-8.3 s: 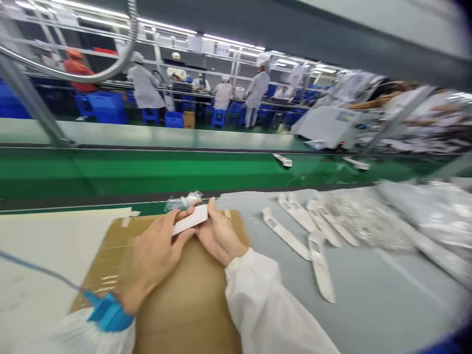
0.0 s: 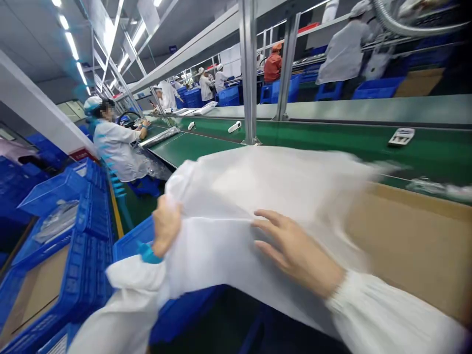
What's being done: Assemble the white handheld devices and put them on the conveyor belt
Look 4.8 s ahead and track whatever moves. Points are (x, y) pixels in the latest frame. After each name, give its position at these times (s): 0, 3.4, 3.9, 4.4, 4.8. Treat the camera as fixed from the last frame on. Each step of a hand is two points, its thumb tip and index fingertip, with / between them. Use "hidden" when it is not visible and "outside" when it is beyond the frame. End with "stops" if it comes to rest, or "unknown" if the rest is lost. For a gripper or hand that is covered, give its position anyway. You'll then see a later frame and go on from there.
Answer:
white handheld device: (402, 137) outside hidden hidden hidden
left hand: (181, 204)/(172, 198) outside unknown

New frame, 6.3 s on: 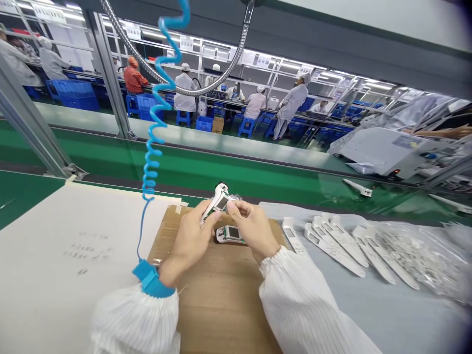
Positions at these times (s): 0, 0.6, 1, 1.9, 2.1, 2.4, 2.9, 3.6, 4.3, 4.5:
white handheld device: (215, 206) (212, 207) (203, 204) (191, 203) (186, 203) (191, 206) (213, 212) (208, 209) (237, 211) (255, 228)
white plastic front cover: (293, 237) (293, 237) (293, 237) (293, 237) (293, 237) (293, 237) (300, 248) (226, 214) (235, 214) (252, 232)
left hand: (221, 212)/(223, 207) (213, 214)/(215, 207) (208, 213)/(213, 204) (203, 211)/(205, 211) (200, 208)/(200, 212) (204, 205)/(203, 209) (233, 223)/(230, 214) (226, 210)/(223, 220) (232, 224)/(232, 206) (245, 243)/(232, 230)
right hand: (226, 201)/(224, 211) (223, 201)/(224, 210) (214, 208)/(215, 206) (244, 200)/(243, 205) (244, 203)/(243, 208) (237, 236)/(236, 240) (294, 240)/(309, 245) (234, 205)/(230, 192) (247, 202)/(234, 199) (266, 195)/(253, 215)

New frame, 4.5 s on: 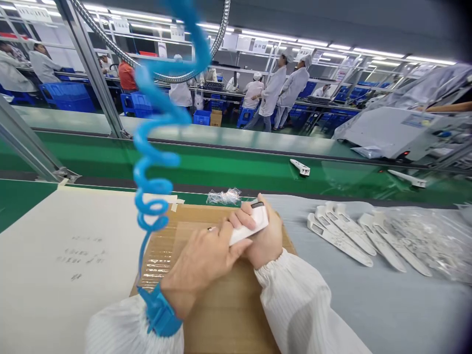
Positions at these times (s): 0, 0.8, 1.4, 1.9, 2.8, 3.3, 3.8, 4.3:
white handheld device: (246, 225) (214, 216) (189, 196) (174, 157) (135, 151) stops
white handheld device: (232, 237) (232, 237) (232, 237) (234, 221) (201, 198) (197, 195) (189, 194) (200, 200)
white handheld device: (300, 167) (300, 167) (300, 167) (300, 167) (300, 167) (247, 162) (229, 175) (239, 221)
white plastic front cover: (246, 228) (214, 220) (190, 194) (175, 156) (135, 150) stops
white plastic front cover: (339, 242) (339, 242) (339, 242) (339, 242) (339, 242) (335, 238) (330, 234) (326, 230)
left hand: (241, 239)/(229, 226) (229, 218)/(220, 196) (195, 196)/(188, 196) (189, 172)/(189, 173) (199, 204)/(204, 205) (201, 195)/(205, 201) (193, 193)/(195, 197) (205, 195)/(207, 201)
right hand: (262, 188)/(248, 210) (231, 200)/(215, 206) (253, 190)/(242, 190) (226, 228)/(223, 217) (228, 207)/(228, 214) (252, 173)/(251, 169) (236, 199)/(228, 190) (320, 229)/(315, 227)

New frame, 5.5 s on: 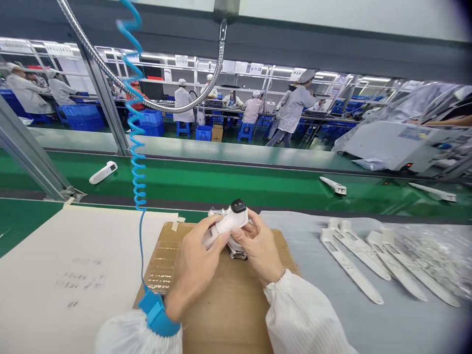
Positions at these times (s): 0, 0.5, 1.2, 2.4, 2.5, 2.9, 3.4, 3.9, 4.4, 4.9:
white handheld device: (227, 223) (269, 251) (231, 240) (119, 185) stops
white handheld device: (236, 250) (236, 250) hidden (227, 237) (226, 236) (198, 217) (203, 219) (210, 221) (217, 225) (217, 217)
white plastic front cover: (229, 227) (264, 253) (232, 243) (119, 184) stops
white plastic front cover: (352, 266) (352, 266) (352, 266) (352, 266) (352, 266) (352, 266) (349, 264) (242, 238) (227, 228) (238, 232)
left hand: (226, 232)/(224, 219) (249, 265)/(240, 254) (236, 241)/(238, 221) (219, 232)/(223, 233) (217, 233)/(224, 231) (198, 216)/(202, 221) (213, 215)/(210, 217) (231, 231)/(219, 218) (231, 231)/(225, 231) (218, 224)/(220, 214)
right hand: (233, 227)/(237, 207) (270, 206)/(255, 229) (239, 224)/(229, 221) (234, 230)/(232, 227) (234, 229)/(233, 231) (237, 217)/(238, 223) (328, 243)/(334, 249) (255, 223)/(256, 207) (236, 227)/(231, 211) (240, 227)/(235, 214)

